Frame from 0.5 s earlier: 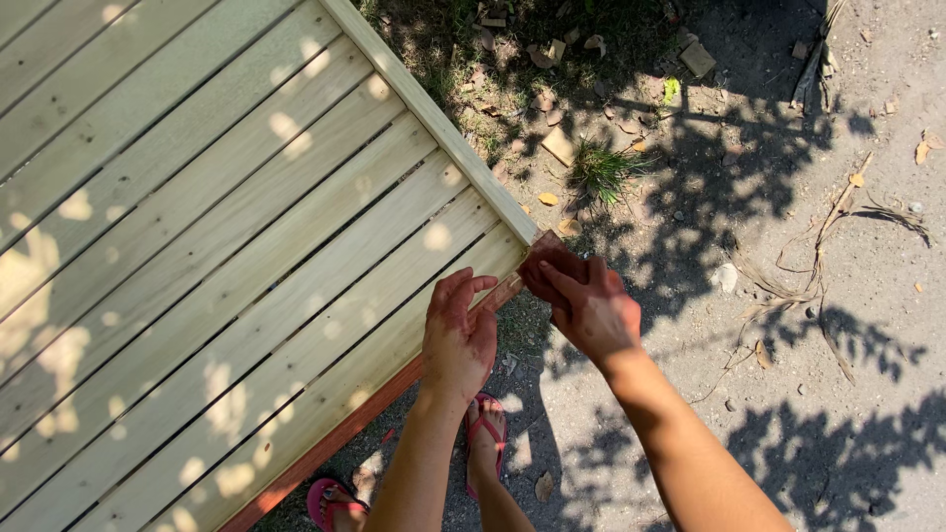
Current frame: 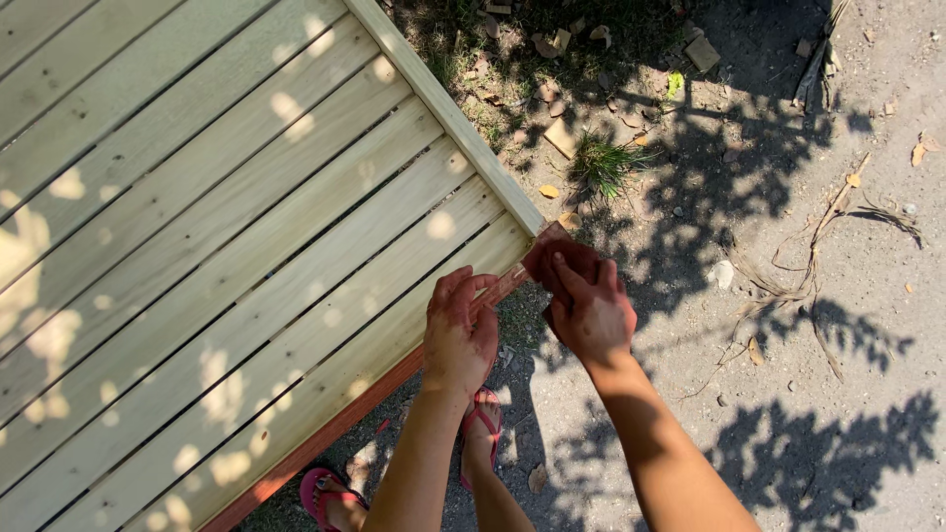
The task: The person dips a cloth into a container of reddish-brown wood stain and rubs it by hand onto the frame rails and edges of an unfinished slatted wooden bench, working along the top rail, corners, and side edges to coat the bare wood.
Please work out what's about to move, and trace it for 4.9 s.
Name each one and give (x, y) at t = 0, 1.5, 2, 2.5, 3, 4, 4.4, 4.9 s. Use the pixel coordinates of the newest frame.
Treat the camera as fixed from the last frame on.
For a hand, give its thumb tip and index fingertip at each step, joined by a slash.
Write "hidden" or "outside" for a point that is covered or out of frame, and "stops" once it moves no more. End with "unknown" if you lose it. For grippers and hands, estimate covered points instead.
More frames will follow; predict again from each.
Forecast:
reddish-brown stained cloth: (562, 266) (559, 268) (563, 267) (568, 239) (561, 258) (505, 308) (500, 291) (541, 234)
left hand: (487, 307)/(493, 281) (493, 305)/(500, 279) (496, 317)/(503, 290) (477, 293)/(481, 268) (456, 300)/(459, 276) (425, 309)/(424, 284) (347, 341)/(344, 313) (294, 390)/(285, 363)
right hand: (557, 307)/(554, 262) (553, 302)/(550, 251) (559, 286)/(558, 241) (564, 269)/(565, 224) (557, 285)/(571, 228) (489, 342)/(493, 284) (506, 311)/(486, 246) (522, 235)/(533, 223)

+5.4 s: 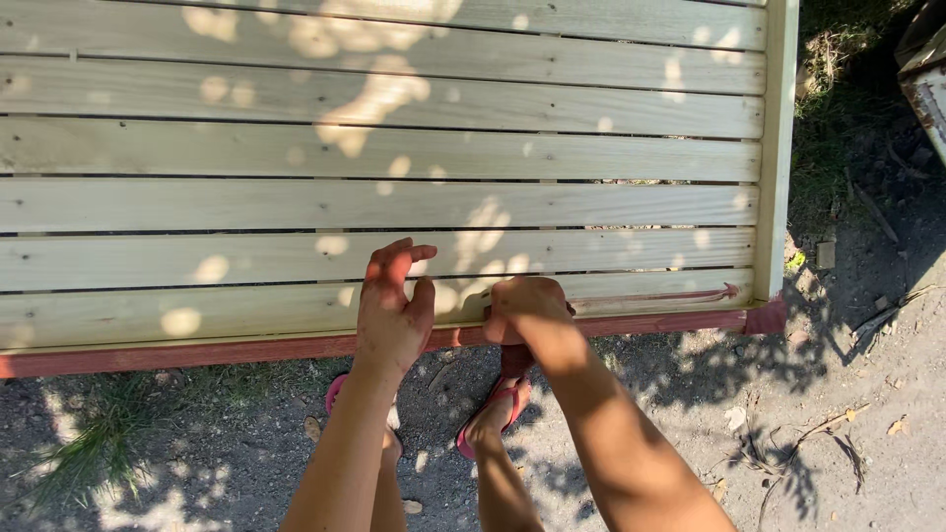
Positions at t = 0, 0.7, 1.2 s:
reddish-brown stained cloth: (516, 340) (415, 316) (654, 313)
left hand: (421, 280)/(427, 251) (343, 273)/(347, 248) (441, 252)/(443, 225)
right hand: (496, 322)/(501, 311) (356, 347)/(355, 314) (625, 334)/(632, 312)

